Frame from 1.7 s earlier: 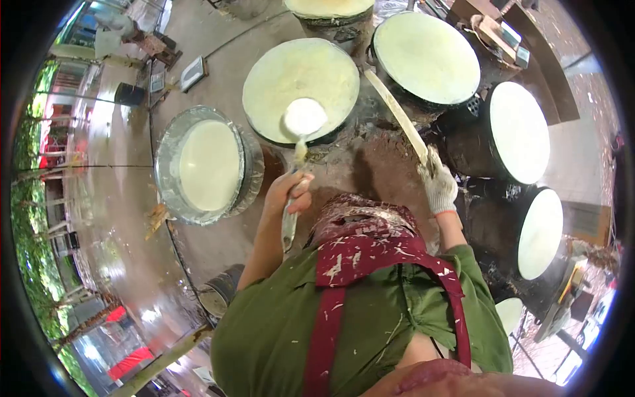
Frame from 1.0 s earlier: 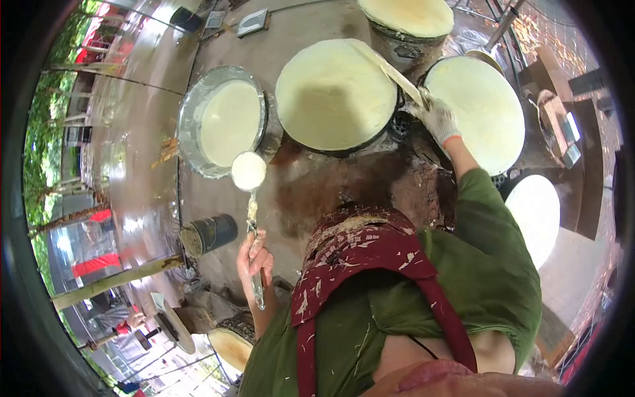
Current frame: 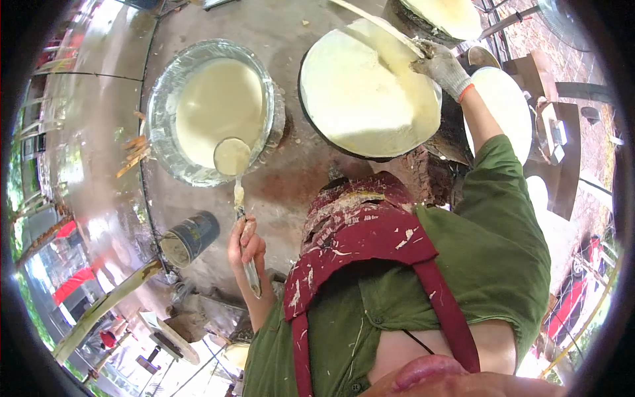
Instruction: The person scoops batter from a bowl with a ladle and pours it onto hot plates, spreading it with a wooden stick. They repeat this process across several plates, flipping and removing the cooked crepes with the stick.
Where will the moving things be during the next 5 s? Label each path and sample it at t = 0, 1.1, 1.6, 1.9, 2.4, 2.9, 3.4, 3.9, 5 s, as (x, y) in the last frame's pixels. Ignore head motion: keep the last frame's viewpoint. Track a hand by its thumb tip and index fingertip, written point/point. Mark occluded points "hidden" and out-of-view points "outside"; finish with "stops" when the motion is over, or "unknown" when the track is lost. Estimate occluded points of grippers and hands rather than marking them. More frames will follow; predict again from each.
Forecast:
metal ladle: (239, 198) (260, 200) (222, 196) (209, 203) (203, 209) (221, 191) (249, 148) (276, 126) (235, 113)
long flat wooden stick: (389, 29) (450, 79) (448, 82) (285, 101) (290, 66) outside (487, 10) (497, 19) (314, 132)
large round crepe: (370, 89) (378, 93) (369, 93) (370, 91) (369, 90) (432, 45) outside (432, 2) (440, 6)
left hand: (237, 223)/(249, 219) (256, 222)/(270, 212) (222, 217)/(234, 211) (209, 222)/(221, 219) (204, 225)/(215, 222) (221, 206)/(234, 204) (245, 177)/(260, 167) (266, 156)/(284, 145) (231, 125)/(228, 128)
right hand: (412, 64)/(412, 48) (438, 92)/(439, 85) (439, 124)/(450, 109) (323, 140)/(329, 108) (345, 104)/(341, 84) (456, 8)/outside outside (470, 31)/(470, 33) (316, 199)/(337, 175)

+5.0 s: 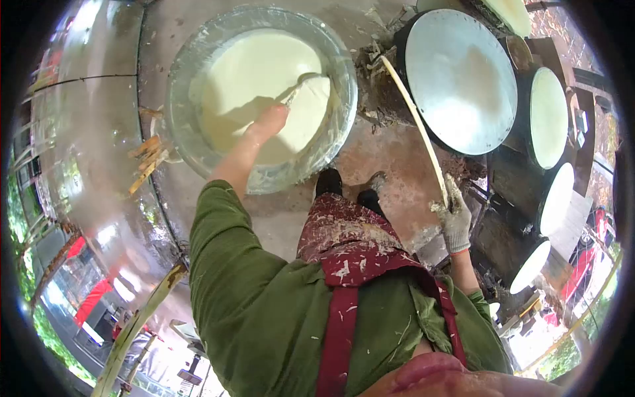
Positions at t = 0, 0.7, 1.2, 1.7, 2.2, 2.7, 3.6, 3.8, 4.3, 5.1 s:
metal ladle: (292, 97) (289, 231) (265, 73) (529, 95) (492, 46) (439, 78) (445, 123) (453, 136) (418, 139) (441, 164)
long flat wooden stick: (422, 129) (383, 214) (467, 166) (524, 125) (501, 102) (516, 99) (504, 73) (499, 77) (499, 65) (499, 127)
left hand: (289, 112)/(282, 116) (283, 237)/(305, 246) (286, 121)/(300, 140) (530, 103)/(522, 112) (496, 88)/(488, 85) (440, 117)/(437, 126) (456, 149)/(454, 163) (462, 158)/(460, 171) (430, 157)/(427, 166) (432, 197)/(427, 197)
right hand: (432, 206)/(450, 179) (414, 269)/(416, 252) (456, 223)/(461, 206) (519, 178)/(516, 164) (506, 142)/(499, 131) (519, 145)/(518, 134) (524, 118)/(519, 106) (523, 106)/(515, 97) (524, 96)/(515, 86) (530, 147)/(521, 149)

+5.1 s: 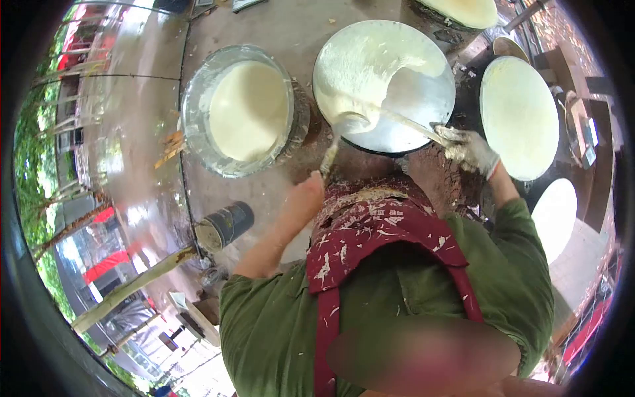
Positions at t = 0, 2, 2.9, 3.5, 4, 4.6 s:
metal ladle: (330, 156) (324, 165) (379, 76) (362, 109) (350, 81) (434, 350)
long flat wooden stick: (399, 118) (423, 91) (436, 128) (399, 140) (386, 128) (387, 325)
left hand: (318, 183)/(314, 183) (334, 194)/(333, 202) (381, 97)/(377, 106) (367, 121)/(364, 125) (326, 87)/(337, 100) (421, 339)/(409, 345)
right hand: (451, 137)/(441, 141) (453, 132)/(459, 131) (450, 170)/(444, 167) (385, 182)/(389, 177) (390, 171)/(389, 163) (352, 322)/(357, 321)

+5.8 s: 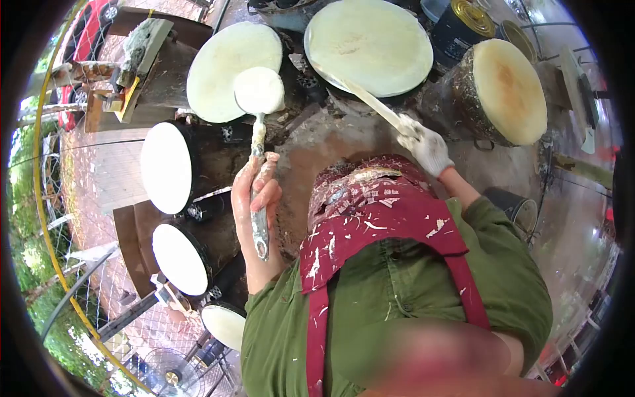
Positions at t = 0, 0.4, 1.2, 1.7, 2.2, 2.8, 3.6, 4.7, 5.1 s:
metal ladle: (259, 139) (219, 131) (292, 42) (410, 8) (393, 32) (314, 7) (283, 56) (300, 40) (318, 96)
long flat wooden stick: (372, 101) (292, 70) (538, 65) (564, 123) (520, 83) (411, 32) (407, 30) (397, 24) (382, 65)
large round crepe: (368, 47) (362, 44) (476, 27) (503, 93) (511, 90) stops
left hand: (248, 161)/(272, 156) (213, 148)/(234, 147) (272, 62)/(295, 55) (395, 14)/(413, 24) (389, 54)/(381, 49) (320, 28)/(318, 31) (291, 74)/(289, 81) (304, 59)/(297, 61) (315, 119)/(310, 120)
right hand: (402, 138)/(406, 119) (325, 84)/(321, 56) (534, 28)/(536, 22) (543, 131)/(545, 131) (512, 110)/(509, 106) (416, 69)/(425, 62) (421, 65)/(422, 57) (429, 42)/(421, 35) (429, 68)/(419, 72)

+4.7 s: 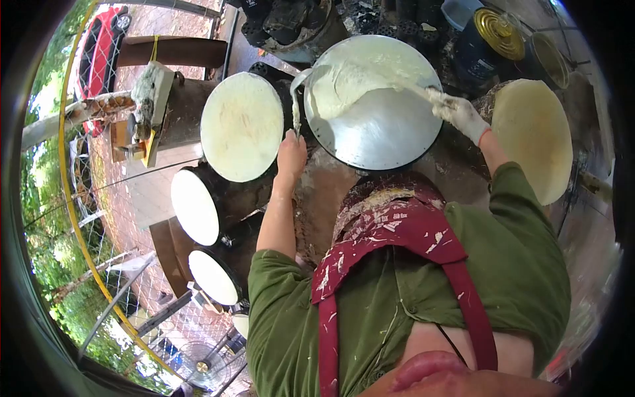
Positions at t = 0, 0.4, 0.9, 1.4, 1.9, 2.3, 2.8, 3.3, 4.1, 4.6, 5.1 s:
metal ladle: (296, 114) (316, 179) (270, 190) (266, 226) (299, 229) (312, 227) (314, 227) (332, 219) (363, 165) (324, 206) (251, 265)
long flat wooden stick: (402, 82) (382, 139) (319, 144) (351, 156) (416, 141) (421, 118) (405, 102) (427, 132) (393, 163) (430, 135) (323, 206)
left hand: (302, 137)/(295, 139) (313, 205)/(309, 205) (283, 216)/(283, 216) (279, 242)/(280, 246) (316, 245)/(317, 250) (330, 245)/(332, 247) (333, 246)/(333, 251) (348, 238)/(350, 242) (378, 171)/(376, 170) (321, 225)/(330, 229) (253, 274)/(260, 272)
right hand: (437, 108)/(430, 94) (434, 140)/(422, 144) (335, 180)/(334, 179) (374, 194)/(378, 190) (435, 180)/(438, 175) (448, 157)/(452, 141) (437, 150)/(436, 130) (449, 182)/(443, 173) (408, 210)/(408, 197) (442, 177)/(437, 180) (369, 237)/(368, 219)

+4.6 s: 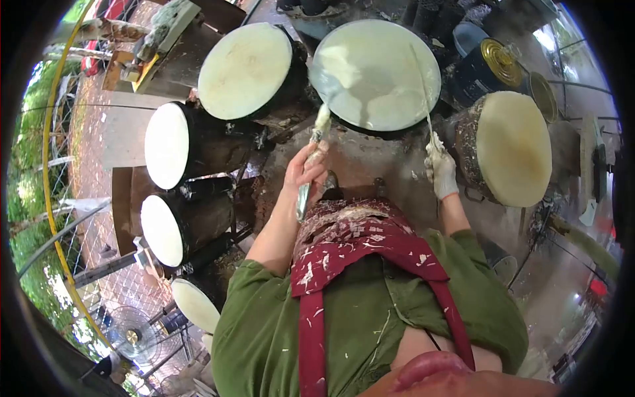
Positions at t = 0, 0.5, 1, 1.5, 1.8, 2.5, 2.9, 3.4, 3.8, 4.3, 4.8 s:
metal ladle: (321, 121) (214, 189) (168, 221) (164, 221) (164, 220) (171, 234) (173, 229) (188, 218) (247, 198) (339, 231) (314, 333)
long flat wooden stick: (427, 104) (309, 149) (243, 147) (239, 147) (223, 134) (183, 106) (202, 38) (395, 20) (568, 107) (532, 145) (478, 185)
large round crepe: (245, 71) (245, 71) (245, 71) (245, 71) (241, 73) (256, 66) (254, 49) outside (487, 69) (474, 127) (431, 193)
left hand: (311, 144)/(321, 147) (213, 201)/(222, 200) (170, 228)/(174, 227) (166, 229)/(171, 229) (165, 229)/(171, 229) (175, 245)/(179, 241) (177, 241)/(181, 235) (191, 232)/(197, 228) (246, 214)/(254, 210) (335, 248)/(345, 242) (321, 336)/(324, 333)
right hand: (432, 145)/(427, 148) (351, 188)/(353, 169) (273, 181)/(274, 165) (267, 185)/(272, 168) (248, 169)/(253, 157) (201, 109)/(203, 95) (215, 44)/(207, 37) outside (549, 101)/(553, 91) (513, 160)/(520, 155) (460, 193)/(471, 187)

